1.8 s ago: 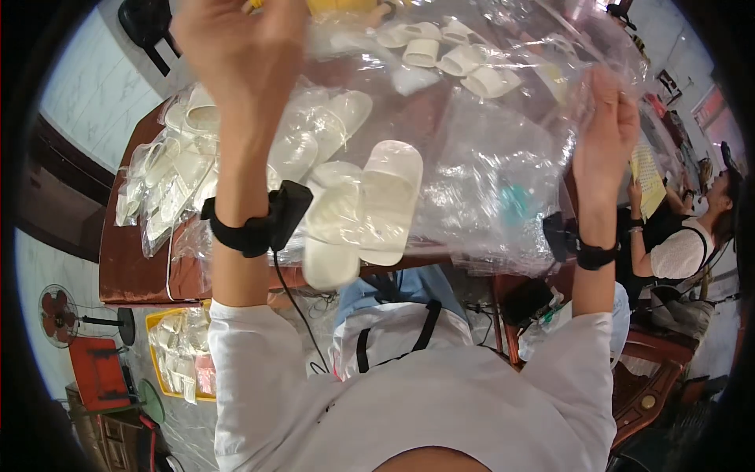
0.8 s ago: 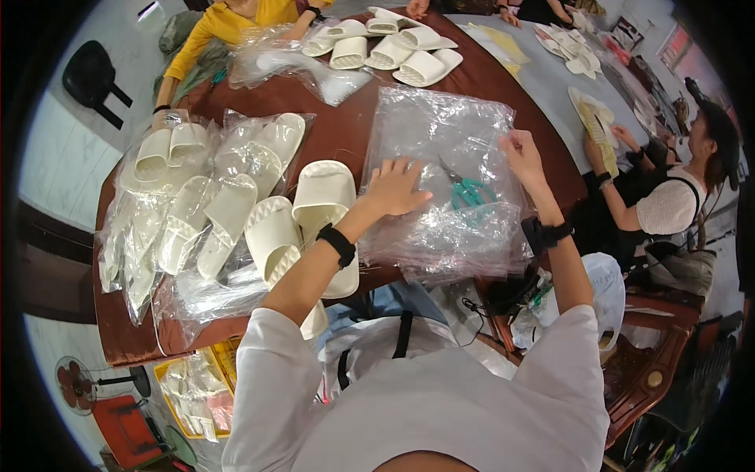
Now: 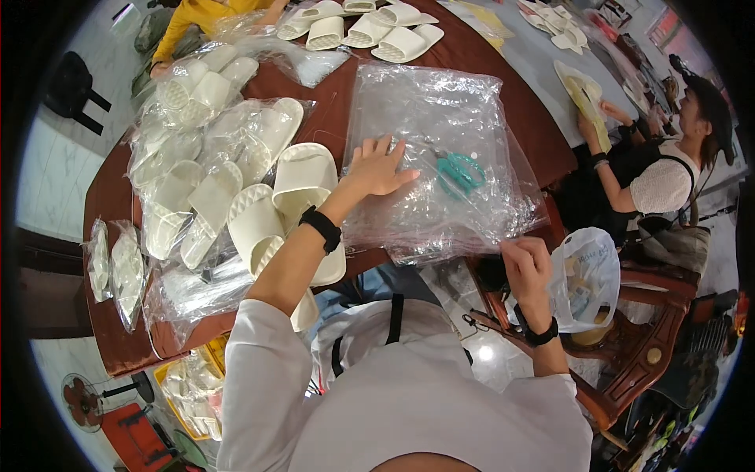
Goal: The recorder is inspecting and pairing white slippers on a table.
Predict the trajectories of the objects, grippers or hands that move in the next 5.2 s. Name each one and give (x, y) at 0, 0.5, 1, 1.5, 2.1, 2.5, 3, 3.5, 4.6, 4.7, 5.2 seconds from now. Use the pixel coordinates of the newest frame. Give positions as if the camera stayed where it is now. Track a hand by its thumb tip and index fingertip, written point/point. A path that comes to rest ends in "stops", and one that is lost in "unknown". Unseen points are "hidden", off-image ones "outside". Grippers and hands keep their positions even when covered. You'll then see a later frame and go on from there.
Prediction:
white slipper: (309, 203) (309, 203) (309, 203) (309, 203) (309, 203) (309, 203) (309, 203) (312, 213) stops
teal-handled scissors: (457, 169) (457, 169) (495, 170) (456, 165) (463, 159) stops
left hand: (417, 173)/(400, 142) (415, 181)/(395, 143) (413, 185)/(392, 152) (411, 182)/(386, 144) (387, 180)/(356, 150) (310, 215)/(299, 181) (262, 275)/(249, 262) (275, 267)/(268, 252) (308, 225)/(311, 212) (311, 225)/(314, 217) (304, 234)/(312, 225)
right hand: (507, 249)/(507, 243) (500, 192)/(502, 184) (503, 185)/(512, 173) (470, 181)/(480, 166) (495, 169)/(509, 157) (512, 145)/(517, 135) (399, 223)/(396, 210) (321, 205)/(326, 197) (332, 228)/(333, 221) stops

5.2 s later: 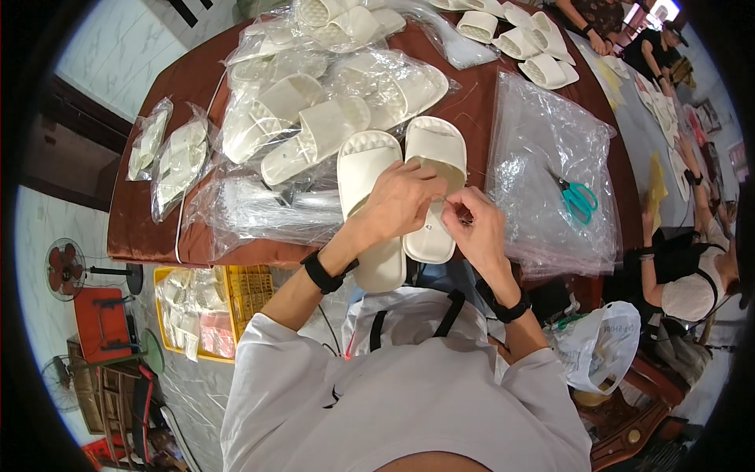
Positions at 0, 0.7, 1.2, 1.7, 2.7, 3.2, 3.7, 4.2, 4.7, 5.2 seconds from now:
white slipper: (372, 204) (373, 208) (371, 205) (373, 205) (563, 198) (618, 164) (604, 158) stops
white slipper: (433, 188) (433, 188) (436, 184) (434, 184) (570, 182) (611, 174) (632, 171) stops
clear plastic bag: (553, 176) (553, 176) (553, 176) (553, 176) (553, 176) (565, 183) (544, 181) (529, 165) (527, 171) (527, 171)
left hand: (423, 199)/(437, 194) (358, 186)/(368, 172) (389, 223)/(395, 204) (382, 219)/(388, 201) (432, 152)/(415, 121) (509, 183)/(483, 170) (498, 185)/(486, 182) (492, 198)/(480, 182) (211, 155)/(186, 146) (204, 183)/(183, 160)
right hand: (448, 207)/(453, 202) (456, 208)/(466, 201) (406, 220)/(415, 213) (410, 228)/(422, 221) (568, 181)/(572, 166) (637, 149)/(641, 154) (599, 203)/(606, 200) (578, 207)/(591, 191) (526, 232)/(527, 215) (417, 268)/(410, 255)

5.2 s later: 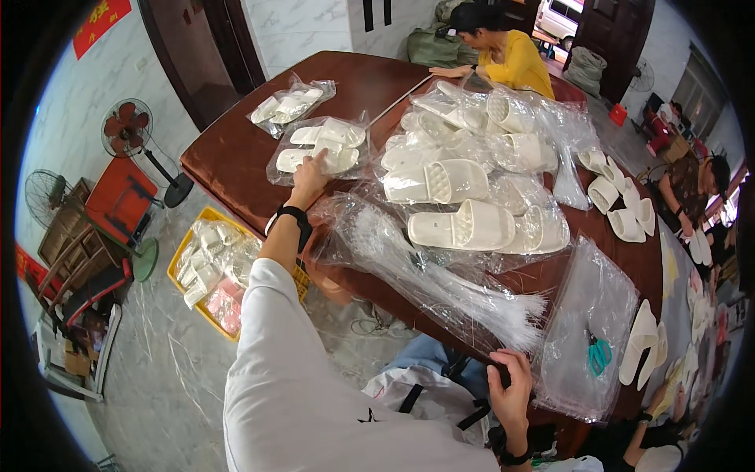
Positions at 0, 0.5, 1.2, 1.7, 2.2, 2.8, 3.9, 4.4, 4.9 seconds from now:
clear plastic bag: (320, 149) (340, 125) (515, 278) (487, 266) (537, 250) (608, 266) (622, 345) (571, 360) (581, 336)
white slipper: (316, 160) (317, 144) (511, 282) (513, 289) (543, 274) (575, 299) (553, 322) stops
white slipper: (328, 135) (340, 127) hidden hidden (525, 229) (560, 252) (561, 283) stops
left hand: (330, 183)/(325, 149) (320, 128)/(317, 124) (535, 304)/(540, 276) (424, 221)/(411, 197) (480, 166)/(478, 162) (594, 130)/(586, 101) (515, 330)/(536, 307) (605, 311)/(614, 283) (567, 347)/(582, 318)
right hand: (494, 369)/(497, 357) (496, 367)/(498, 356) (508, 361)/(512, 351) (468, 347)/(484, 331) (577, 313)/(584, 308) (658, 286)/(657, 289) (712, 343)/(708, 337) (642, 311)/(640, 318) (640, 298)/(632, 300)

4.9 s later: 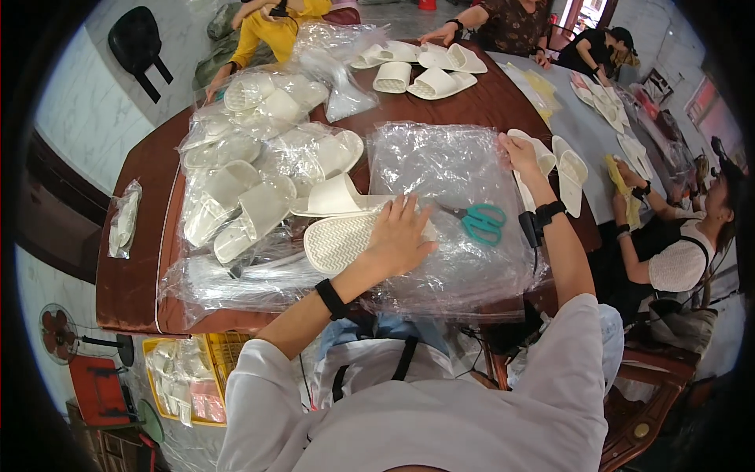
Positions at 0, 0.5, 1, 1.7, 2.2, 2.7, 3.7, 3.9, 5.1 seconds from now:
teal-handled scissors: (478, 221) (478, 221) (531, 215) (480, 217) stops
white slipper: (363, 241) (363, 241) (363, 241) (363, 241) (363, 241) (363, 241) (344, 208) (382, 206) (357, 275)
white slipper: (348, 199) (348, 199) (348, 199) (348, 199) (353, 196) (349, 186) (322, 286) (290, 281) (303, 277)
left hand: (433, 242)/(428, 203) (435, 233)/(426, 198) (444, 231)/(436, 199) (347, 224)/(332, 192) (312, 203)/(324, 203) (296, 204)/(312, 204) (274, 241)/(291, 242) (255, 235)/(271, 237) (324, 287)/(324, 278)
right hand: (500, 134)/(495, 142) (502, 198)/(500, 199) (535, 224)/(547, 217) (496, 225)/(505, 214) (341, 310)/(337, 291) (366, 280)/(373, 265) (349, 259)/(351, 241) (369, 249)/(376, 222) (359, 299)/(362, 292)

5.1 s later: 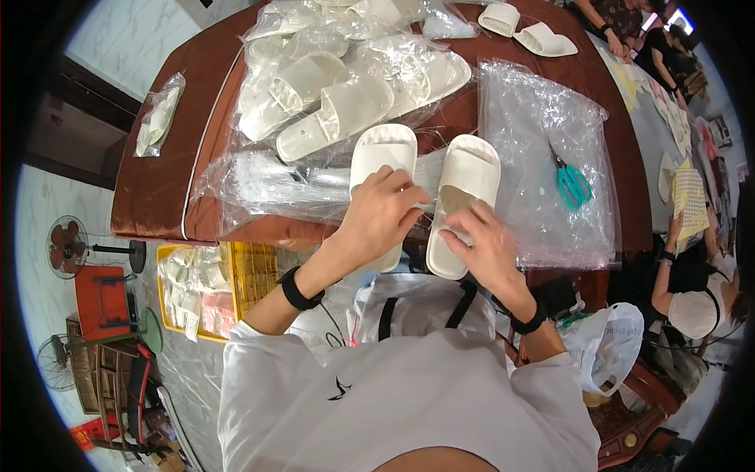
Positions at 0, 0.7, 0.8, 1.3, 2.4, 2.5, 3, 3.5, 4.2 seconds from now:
white slipper: (462, 205) (463, 205) (466, 205) (459, 208) (459, 208) (459, 208) (463, 201) (460, 174) (646, 166)
white slipper: (381, 195) (381, 194) (381, 194) (381, 194) (381, 194) (381, 194) (389, 187) (394, 177) (627, 167)
left hand: (417, 210)/(422, 200) (426, 128)/(414, 124) (429, 137)/(421, 133) (428, 133)/(431, 132) (438, 142)/(437, 140) (425, 140)/(428, 124) (372, 164)/(387, 129) (387, 175)/(382, 122) (366, 175)/(365, 152)
right hand: (450, 232)/(457, 224) (457, 197)/(463, 173) (457, 197)/(464, 173) (451, 149)/(462, 135) (453, 145)/(453, 140) (459, 148)/(460, 142) (420, 208)/(445, 175) (425, 178)/(437, 163) (655, 168)/(645, 165)

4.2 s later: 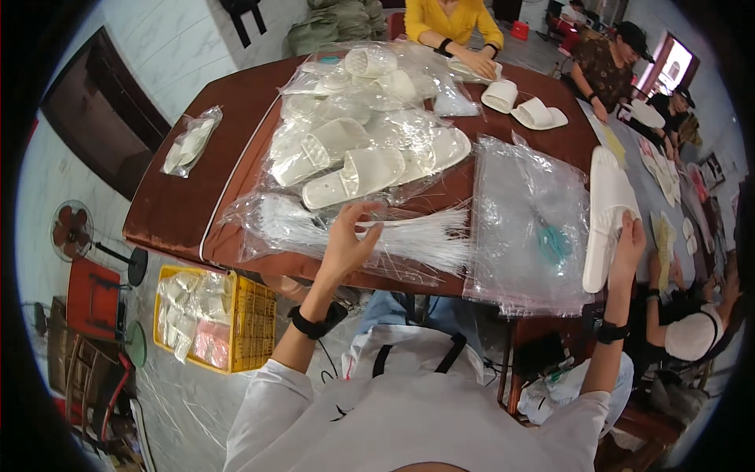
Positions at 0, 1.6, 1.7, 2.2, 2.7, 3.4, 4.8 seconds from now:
clear plastic bag: (319, 150) (319, 150) (326, 148) (339, 134) (384, 174) (420, 145) (602, 160)
white slipper: (319, 151) (319, 151) (326, 149) (341, 136) (376, 178) (415, 164) (446, 217)
white slipper: hidden hidden hidden (355, 125) (391, 160) (447, 140) (506, 213)
left hand: (377, 226)/(378, 207) (321, 143)/(294, 124) (330, 136)/(303, 124) (335, 114)/(324, 112) (461, 199)/(470, 180) (357, 169)/(348, 156) (491, 192)/(493, 155)
right hand: (630, 216)/(621, 215) (544, 222)/(534, 206) (505, 230)/(493, 218) (470, 242)/(461, 233) (422, 177)/(422, 136) (467, 98)/(464, 95) (665, 180)/(657, 173)

